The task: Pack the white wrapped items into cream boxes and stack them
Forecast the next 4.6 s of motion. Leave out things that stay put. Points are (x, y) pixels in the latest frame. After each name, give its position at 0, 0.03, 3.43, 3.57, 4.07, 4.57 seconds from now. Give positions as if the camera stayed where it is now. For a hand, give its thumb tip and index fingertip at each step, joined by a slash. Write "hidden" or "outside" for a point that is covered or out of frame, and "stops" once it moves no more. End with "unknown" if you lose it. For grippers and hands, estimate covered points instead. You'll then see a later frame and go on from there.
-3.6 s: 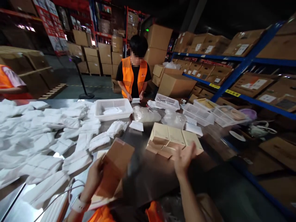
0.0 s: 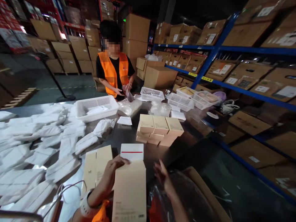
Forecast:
cream box: (130, 191) (131, 191) (120, 178) (123, 182) (121, 188) (119, 179)
left hand: (124, 159)/(126, 165) (123, 160)/(126, 167) (110, 171)/(110, 169) (114, 170)/(109, 169) unknown

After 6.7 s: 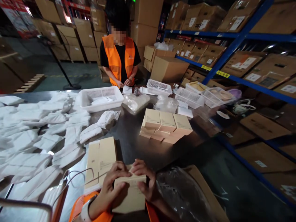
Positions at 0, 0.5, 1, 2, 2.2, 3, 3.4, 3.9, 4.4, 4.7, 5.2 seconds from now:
cream box: (129, 193) (130, 190) (155, 110) (156, 113) stops
cream box: (100, 162) (100, 162) (104, 161) (118, 172) (123, 169) (125, 174) (125, 166) (132, 166) (130, 174) (127, 183) (122, 190)
left hand: (124, 181)/(130, 176) (125, 174)/(130, 171) (105, 155)/(97, 152) (116, 157)/(119, 149) (125, 170)/(122, 146) (111, 149)/(109, 135) (123, 154)/(120, 136) (127, 154)/(127, 137) (124, 151)/(122, 132) (121, 155)/(126, 159) (120, 170)/(127, 160)
right hand: (138, 184)/(135, 177) (127, 180)/(123, 162) (156, 111)/(156, 111) (140, 161)/(136, 151) (138, 153)/(137, 156) (132, 138)/(132, 126) (122, 137)/(115, 135) (131, 134)/(128, 137) (157, 161)/(156, 157) (139, 152)/(137, 142) (130, 171)/(128, 158)

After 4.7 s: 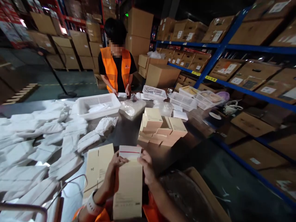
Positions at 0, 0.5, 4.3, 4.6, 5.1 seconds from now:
cream box: (128, 187) (123, 194) (125, 176) (127, 181) (131, 178)
left hand: (121, 159)/(126, 163) (121, 174)/(127, 164) (116, 167)/(117, 155) (121, 171)/(120, 155) (123, 167)/(123, 153)
right hand: (139, 154)/(136, 146) (130, 174)/(128, 161) (128, 153)/(124, 149) (122, 156)/(117, 158) (140, 151)/(135, 153)

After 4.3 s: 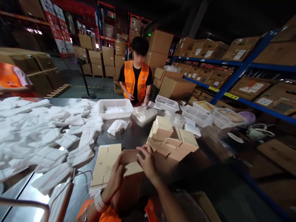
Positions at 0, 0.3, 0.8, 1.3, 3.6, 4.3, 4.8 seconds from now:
cream box: (131, 176) (133, 180) (137, 178) (138, 197) (179, 130) (179, 133) (179, 133)
cream box: (106, 164) (106, 164) (106, 164) (106, 164) hidden (131, 179) (129, 165)
left hand: (124, 165)/(126, 154) (129, 170)/(129, 155) (131, 167)/(132, 153) (135, 174)/(139, 159) unknown
right hand: (136, 155)/(134, 150) (131, 155)/(127, 156) (148, 155)/(144, 155) (155, 168)/(154, 162) (182, 133)/(183, 135) (138, 168)/(138, 166) (140, 158)/(142, 149)

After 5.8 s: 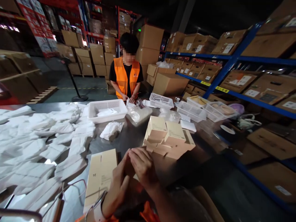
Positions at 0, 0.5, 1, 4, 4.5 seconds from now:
cream box: (133, 182) (137, 181) (134, 190) (114, 154) (121, 161)
white wrapped item: (111, 130) (111, 130) (111, 130) (135, 149) (142, 148)
left hand: (128, 171)/(127, 154) (131, 171)/(132, 153) (125, 164)/(129, 152) (101, 163)/(108, 162) (104, 165)/(110, 159)
right hand: (132, 154)/(126, 151) (142, 153)/(139, 156) (159, 173)/(157, 170) (142, 144)/(140, 149) (149, 158)/(149, 148)

